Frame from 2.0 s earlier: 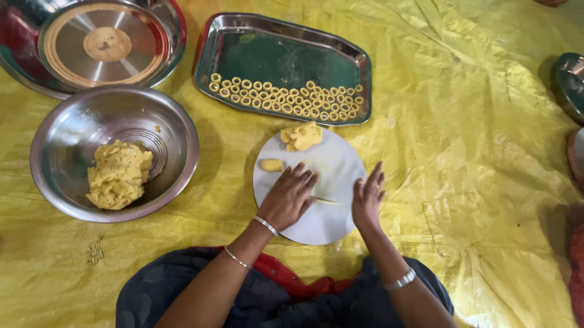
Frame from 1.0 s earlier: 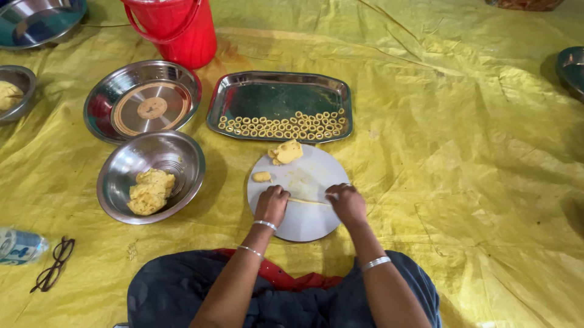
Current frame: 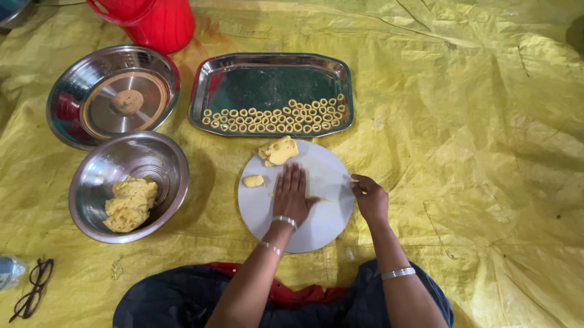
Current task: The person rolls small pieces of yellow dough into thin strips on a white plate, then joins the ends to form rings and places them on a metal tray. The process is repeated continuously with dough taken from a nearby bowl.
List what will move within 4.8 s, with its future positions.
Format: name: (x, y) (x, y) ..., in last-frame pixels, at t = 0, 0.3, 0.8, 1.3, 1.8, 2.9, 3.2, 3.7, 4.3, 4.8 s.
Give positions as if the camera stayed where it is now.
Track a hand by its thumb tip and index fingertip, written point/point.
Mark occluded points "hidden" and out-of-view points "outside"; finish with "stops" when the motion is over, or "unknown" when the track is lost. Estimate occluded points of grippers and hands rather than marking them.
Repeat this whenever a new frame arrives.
thin yellow dough strip: (298, 198) (302, 206) (301, 202) (303, 206) (306, 208) (303, 198) (298, 209) (289, 210) (289, 218) (286, 211)
left hand: (320, 201)/(301, 171) (319, 216)/(299, 185) (318, 209)/(300, 180) (309, 228)/(285, 196) (311, 229)/(290, 199) (255, 199)/(255, 183) (225, 186)/(231, 178) (210, 179)/(219, 171) stops
right hand: (352, 186)/(355, 177) (350, 185)/(353, 177) (348, 185)/(351, 178) (350, 186)/(352, 178) (345, 185)/(345, 176) (274, 223)/(287, 192) (249, 244)/(270, 208) (243, 241)/(263, 206) (239, 249)/(262, 215) (240, 241)/(261, 206)

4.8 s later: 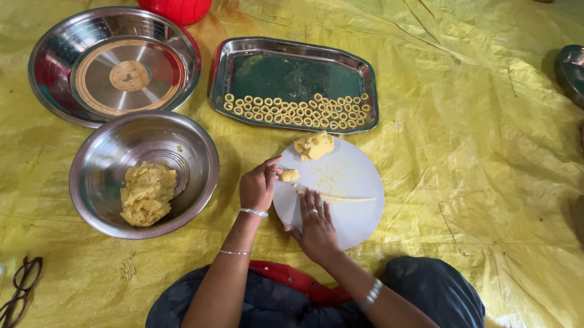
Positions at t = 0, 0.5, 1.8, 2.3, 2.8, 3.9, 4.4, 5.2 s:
thin yellow dough strip: (335, 197) (342, 187) (341, 198) (341, 190) (341, 185) (337, 189) (339, 197) (338, 206)
right hand: (288, 224)/(308, 191) (293, 214)/(316, 183) (296, 239)/(309, 203) (298, 218)/(313, 184) (288, 207)/(306, 176) (300, 204)/(317, 175) (337, 160)/(369, 145) (320, 188)/(351, 167)

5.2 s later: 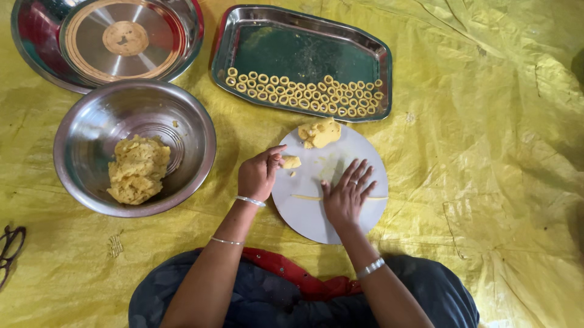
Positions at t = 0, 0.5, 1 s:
thin yellow dough strip: (340, 199) (341, 198) (341, 186)
right hand: (324, 179)/(359, 160) (330, 173)/(359, 152) (294, 199)/(316, 168)

